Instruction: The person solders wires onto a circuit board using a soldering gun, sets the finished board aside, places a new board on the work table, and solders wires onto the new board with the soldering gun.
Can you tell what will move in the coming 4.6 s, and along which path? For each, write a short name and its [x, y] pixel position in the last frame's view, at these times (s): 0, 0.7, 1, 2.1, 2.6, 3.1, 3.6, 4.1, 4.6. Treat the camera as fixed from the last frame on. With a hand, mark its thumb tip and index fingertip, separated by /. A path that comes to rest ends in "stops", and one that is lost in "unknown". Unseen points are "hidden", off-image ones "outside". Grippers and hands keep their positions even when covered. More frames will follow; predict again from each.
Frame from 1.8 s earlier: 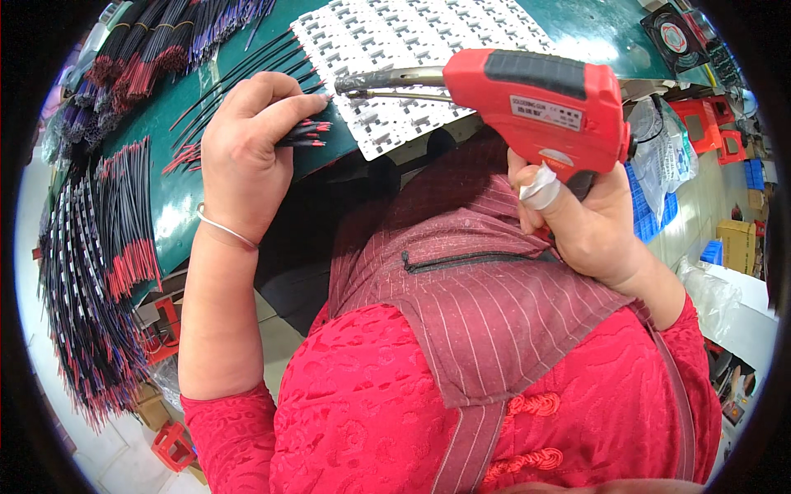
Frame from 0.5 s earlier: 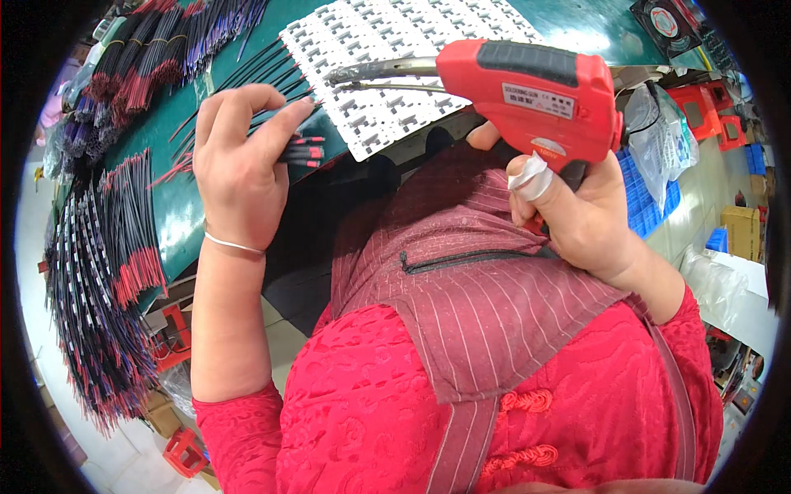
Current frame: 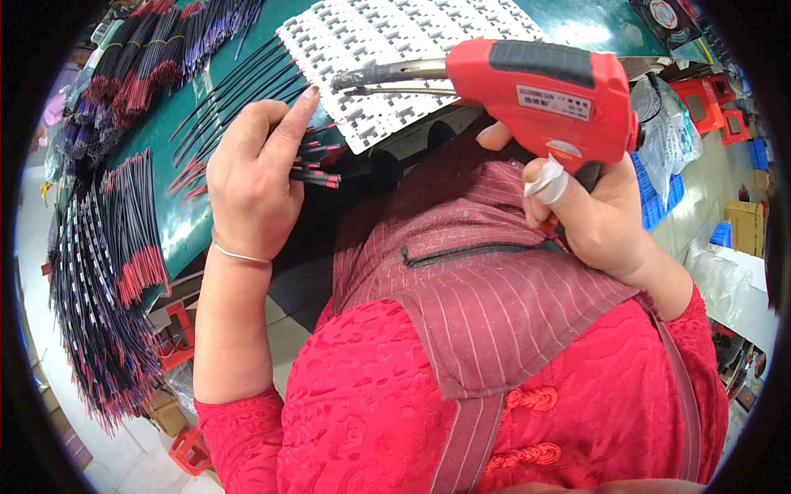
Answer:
red soldering gun: [540, 99] [534, 108] [530, 111] [519, 112] [511, 111] [524, 108] [529, 112] [523, 116] [521, 115]
small bunch of red-tipped black wires: [305, 165] [312, 161] [314, 163] [316, 158] [315, 157] [314, 156] [304, 149] stops
left hand: [278, 155]/[313, 96] [289, 153]/[313, 120] stops
right hand: [532, 170]/[515, 138] [536, 179]/[515, 152] [527, 188]/[510, 138] [517, 186]/[501, 154] [511, 188]/[496, 153] [522, 181]/[502, 158] [527, 187]/[511, 163] stops

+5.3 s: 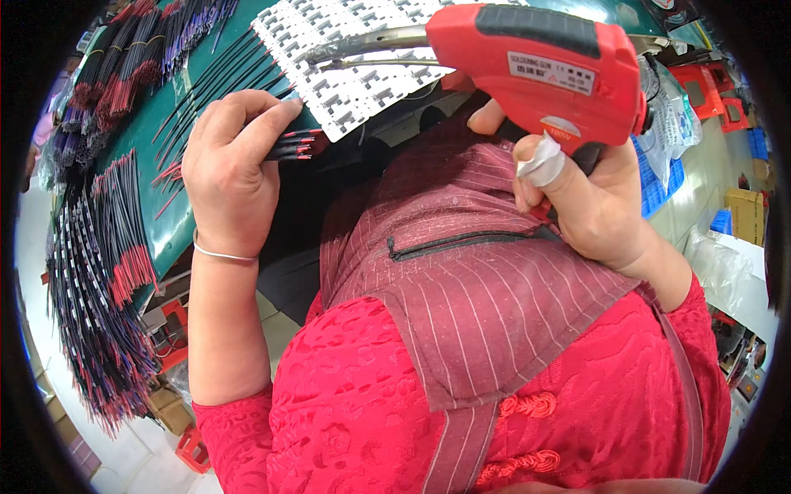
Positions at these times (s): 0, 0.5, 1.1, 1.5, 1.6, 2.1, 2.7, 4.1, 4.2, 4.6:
red soldering gun: [536, 70] [545, 73] [543, 79] [541, 80] [541, 80] [537, 88] [526, 91] [521, 88] [521, 88] [514, 89]
small bunch of red-tipped black wires: [284, 146] [275, 151] [282, 161] [283, 152] [292, 156] [295, 149] [300, 143] stops
white circuit board panel: [373, 44] [378, 29] stops
left hand: [263, 133]/[290, 103] [253, 134]/[285, 80] [257, 139]/[280, 101] [263, 142]/[279, 111] [260, 140]/[284, 112] [260, 143]/[289, 107] [267, 142]/[290, 100] stops
right hand: [530, 154]/[514, 121] [540, 150]/[521, 123] [539, 165]/[515, 115] [535, 163]/[512, 125] [537, 163]/[514, 129] [536, 171]/[514, 146] [531, 172]/[506, 138] [521, 171]/[498, 142] [525, 167]/[501, 142] [508, 173]/[494, 123]

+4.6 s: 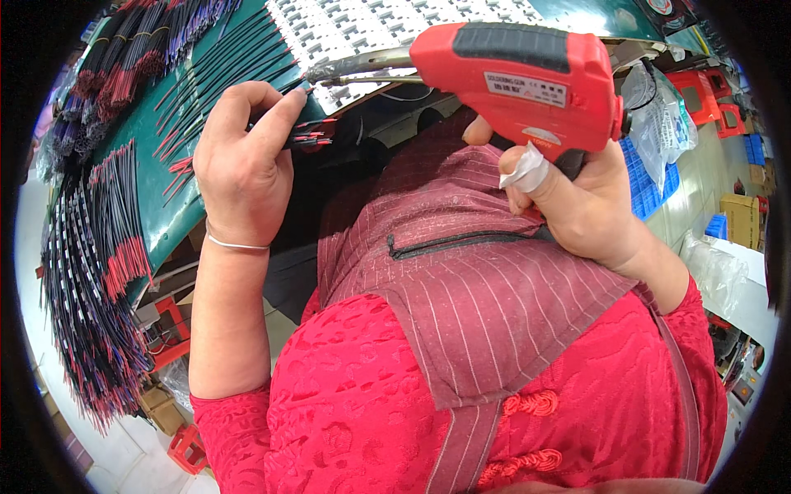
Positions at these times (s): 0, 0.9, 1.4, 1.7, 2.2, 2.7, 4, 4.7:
red soldering gun: [515, 83] [531, 80] [526, 83] [520, 87] [544, 79] [546, 80] [545, 113] [533, 109]
small bunch of red-tipped black wires: [300, 133] [299, 132] [285, 127] [286, 129] [288, 132] [285, 157] [295, 169] [300, 165]
left hand: [272, 130]/[299, 92] [270, 130]/[300, 92] [263, 127]/[292, 92] [268, 127]/[296, 94] [267, 125]/[294, 93] [274, 133]/[302, 91] [279, 152]/[309, 113] [281, 142]/[309, 112]
right hand: [508, 164]/[495, 115] [531, 159]/[509, 125] [526, 163]/[503, 129] [523, 164]/[502, 133] [537, 165]/[518, 147] [539, 160]/[522, 125] [535, 199]/[521, 137] [530, 187]/[511, 153]

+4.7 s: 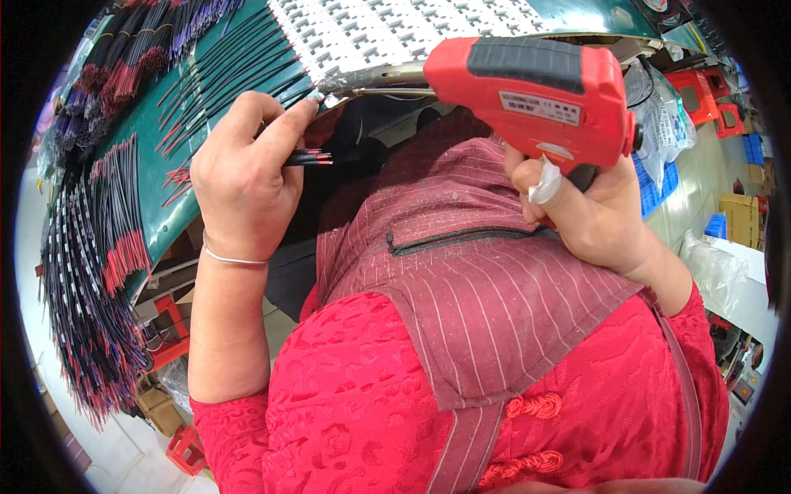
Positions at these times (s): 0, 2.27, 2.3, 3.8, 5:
red soldering gun: [528, 98] [583, 86] [588, 87] outside outside
small bunch of red-tipped black wires: [300, 157] [191, 166] [188, 171] hidden hidden
large bunch of red-tipped black wires: [119, 211] [119, 211] [119, 211] [113, 177] [113, 175]
left hand: [283, 134]/[310, 104] [273, 136]/[308, 101] [273, 138]/[309, 100] [135, 195]/[113, 189] [129, 180]/[121, 177]
right hand: [527, 173]/[508, 141] [573, 161]/[549, 139] [580, 163]/[555, 138] outside outside

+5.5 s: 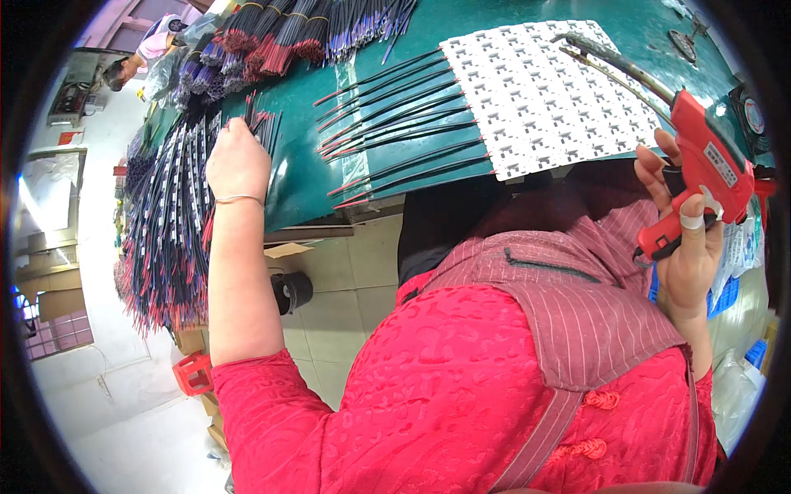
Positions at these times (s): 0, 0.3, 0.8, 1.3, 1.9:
red soldering gun: [707, 157] [714, 168] [731, 170] [696, 138] [677, 117]
large bunch of red-tipped black wires: [251, 136] [236, 117] [240, 135] [247, 131] [245, 129]
left hand: [243, 135]/[239, 130] [243, 121]/[231, 121] [213, 102]/[216, 101] [227, 97]/[226, 76] [224, 97]/[225, 79]
right hand: [700, 196]/[688, 135] [704, 208]/[695, 146] [719, 218]/[701, 148] [689, 182]/[671, 129] [671, 158]/[652, 116]

